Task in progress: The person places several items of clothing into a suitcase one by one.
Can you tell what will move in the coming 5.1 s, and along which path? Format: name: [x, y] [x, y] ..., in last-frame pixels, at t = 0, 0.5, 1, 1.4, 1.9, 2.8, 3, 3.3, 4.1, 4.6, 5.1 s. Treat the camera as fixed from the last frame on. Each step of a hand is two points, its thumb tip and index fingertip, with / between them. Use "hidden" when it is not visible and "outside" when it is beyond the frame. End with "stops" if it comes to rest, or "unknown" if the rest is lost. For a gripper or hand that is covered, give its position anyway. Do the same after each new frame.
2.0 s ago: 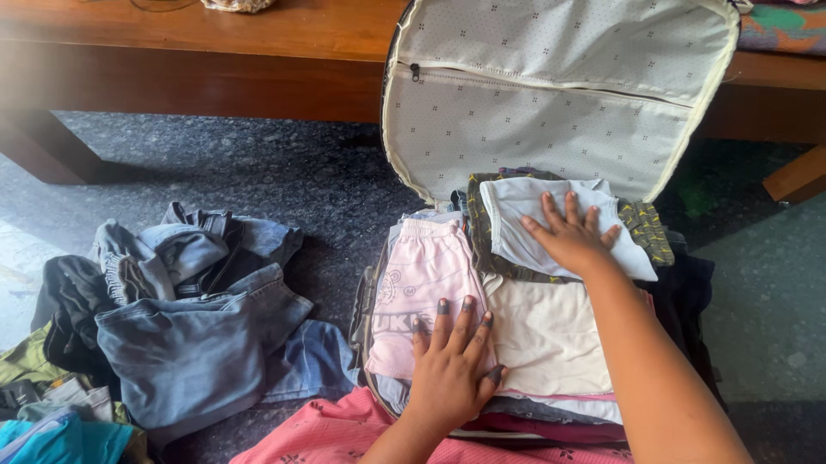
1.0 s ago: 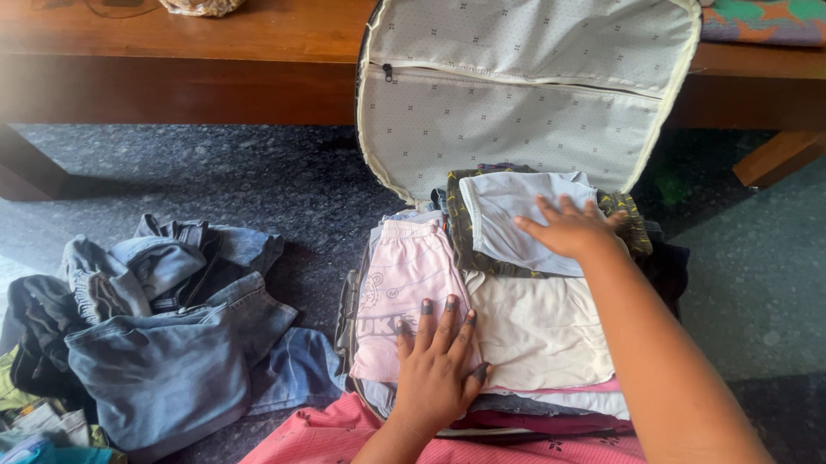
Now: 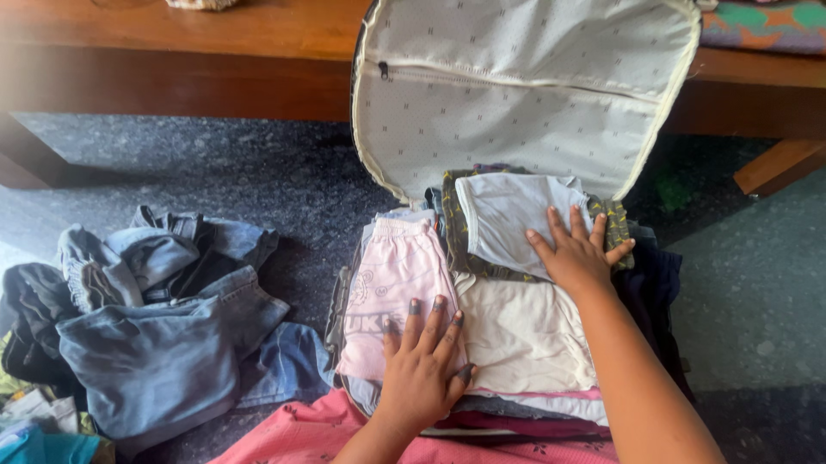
turquoise folded shorts: [39, 451] [39, 451] [39, 451] [39, 451] [39, 451] [39, 451] [39, 451] [39, 451] [39, 451] outside outside
left hand: [471, 371]/[455, 314] [471, 369]/[455, 313] [472, 370]/[457, 313] [471, 368]/[457, 311] [467, 369]/[450, 314] [276, 348]/[207, 314] [214, 358]/[130, 334] [136, 396]/[38, 389] outside outside outside
right hand: [530, 235]/[551, 209] [464, 254]/[478, 212] [449, 269]/[472, 220] [446, 268]/[476, 222] [444, 278]/[480, 230] [346, 349]/[360, 291] [347, 349]/[362, 294] [346, 350]/[361, 296] [350, 353]/[363, 300] stops

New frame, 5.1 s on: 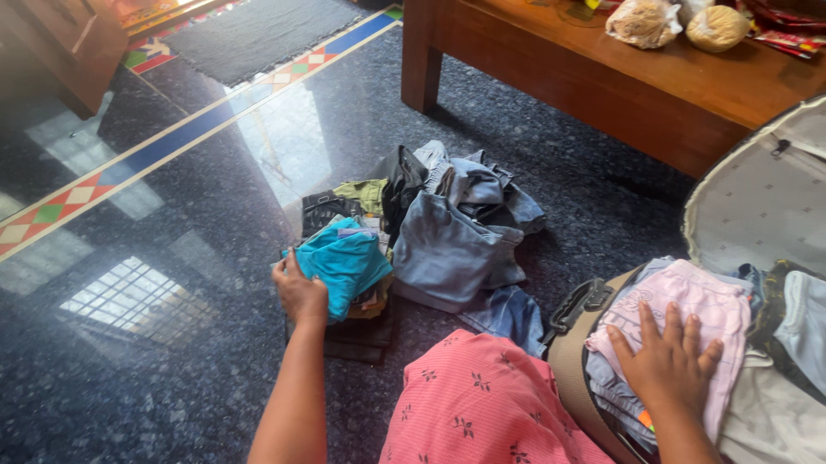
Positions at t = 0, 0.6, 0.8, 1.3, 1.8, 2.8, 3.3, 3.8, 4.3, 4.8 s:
turquoise folded shorts: [341, 264] [460, 221] [598, 233] [778, 388] outside outside outside outside outside [823, 416]
left hand: [314, 276]/[288, 247] [465, 217]/[460, 165] [588, 239]/[617, 194] outside [807, 450]/[812, 401] [719, 386]/[723, 388] [714, 348]/[737, 367] [696, 335]/[733, 362] [690, 331]/[730, 364] [685, 328]/[728, 364]
right hand: [611, 331]/[645, 302] [642, 330]/[659, 301] [704, 340]/[674, 311] [802, 383]/[744, 338] outside unknown

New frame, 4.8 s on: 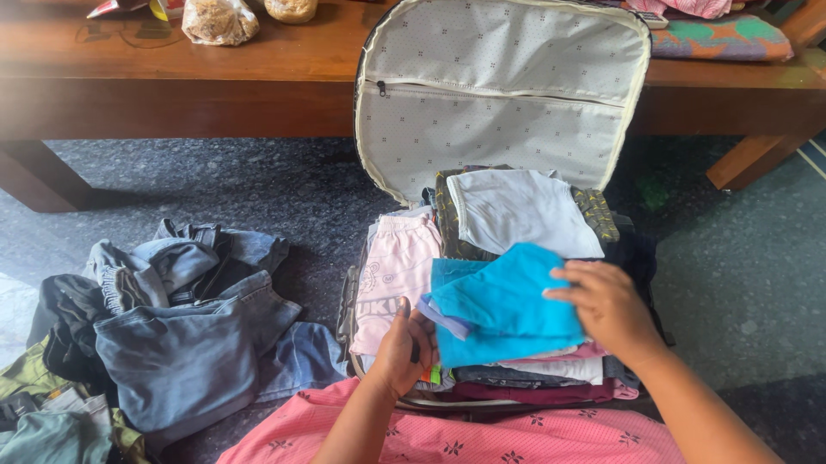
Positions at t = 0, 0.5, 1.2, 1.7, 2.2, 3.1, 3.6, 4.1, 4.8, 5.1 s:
turquoise folded shorts: [506, 304] [522, 303] stops
left hand: [404, 300]/[447, 303] [427, 312]/[444, 302] [442, 317]/[432, 286] [462, 333]/[441, 286] [462, 330]/[459, 291] [460, 335]/[452, 303] stops
right hand: [576, 301]/[550, 296] [597, 307]/[567, 299] [458, 313]/[465, 265] [462, 314]/[472, 267] [524, 266]/[552, 227] [517, 272]/[544, 241] [506, 277]/[532, 245] [503, 280]/[527, 249] [472, 283]/[490, 245] [473, 282]/[489, 246]

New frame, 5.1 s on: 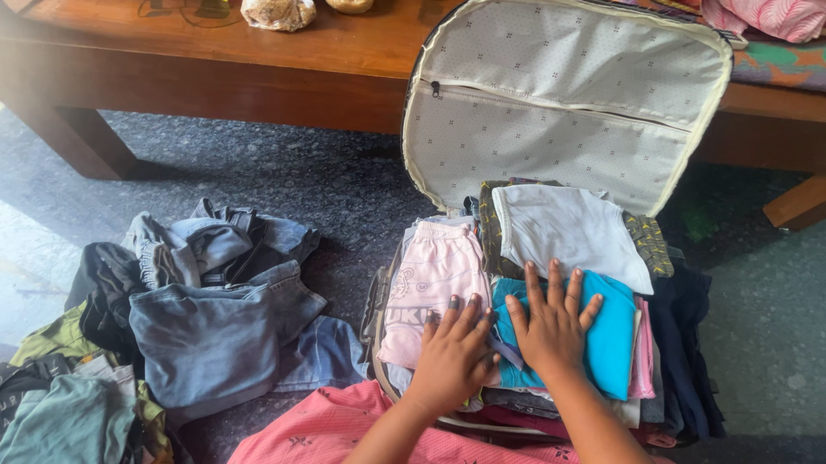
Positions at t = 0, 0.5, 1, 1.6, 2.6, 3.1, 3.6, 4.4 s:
left hand: [492, 357]/[486, 314] [491, 395]/[457, 308] [468, 462]/[419, 337] outside/[324, 342] [288, 304]/[235, 296] [275, 304]/[233, 299] [171, 353]/[123, 363] outside
right hand: [510, 300]/[531, 264] [510, 299]/[529, 264] [510, 302]/[529, 267] [512, 305]/[530, 269] [491, 309]/[514, 276] [422, 317]/[435, 275] [423, 318]/[435, 279] [426, 316]/[439, 283]

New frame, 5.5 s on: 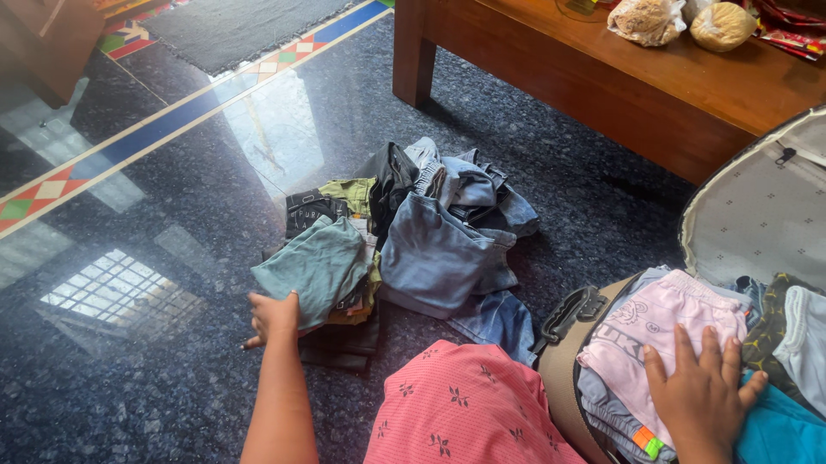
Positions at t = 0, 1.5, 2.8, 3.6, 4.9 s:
grey-green shorts with pink trim: [314, 271] [428, 196] outside outside outside
left hand: [298, 291]/[251, 294] [440, 223]/[423, 199] outside [780, 458]/[799, 383] [784, 452]/[790, 384]
right hand: [648, 354]/[680, 331] [696, 364]/[706, 335] outside outside outside

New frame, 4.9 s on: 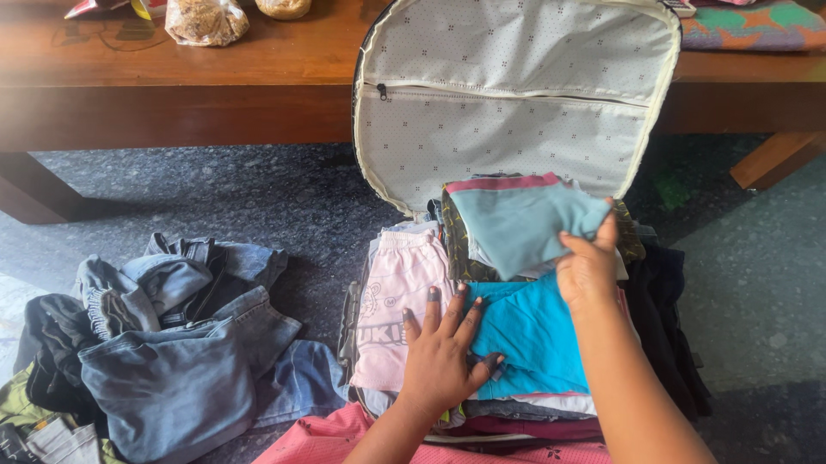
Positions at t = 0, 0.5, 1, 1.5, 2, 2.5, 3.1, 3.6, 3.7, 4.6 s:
grey-green shorts with pink trim: [529, 224] [535, 225] [544, 217] [531, 219] stops
left hand: [500, 358]/[477, 299] [501, 356]/[476, 298] [502, 356]/[478, 298] [501, 358]/[477, 299] [500, 360]/[477, 301] [502, 360]/[477, 301] [491, 375]/[468, 313] [395, 395]/[352, 350] [350, 385]/[293, 349] outside
right hand: [561, 239]/[602, 198] [525, 236]/[606, 191] [521, 243]/[525, 219] [486, 249]/[497, 211] [522, 230]/[547, 201] [497, 245]/[505, 208] [496, 249]/[518, 213] [488, 277]/[511, 236] [482, 282]/[505, 241] [99, 411]/[103, 297]

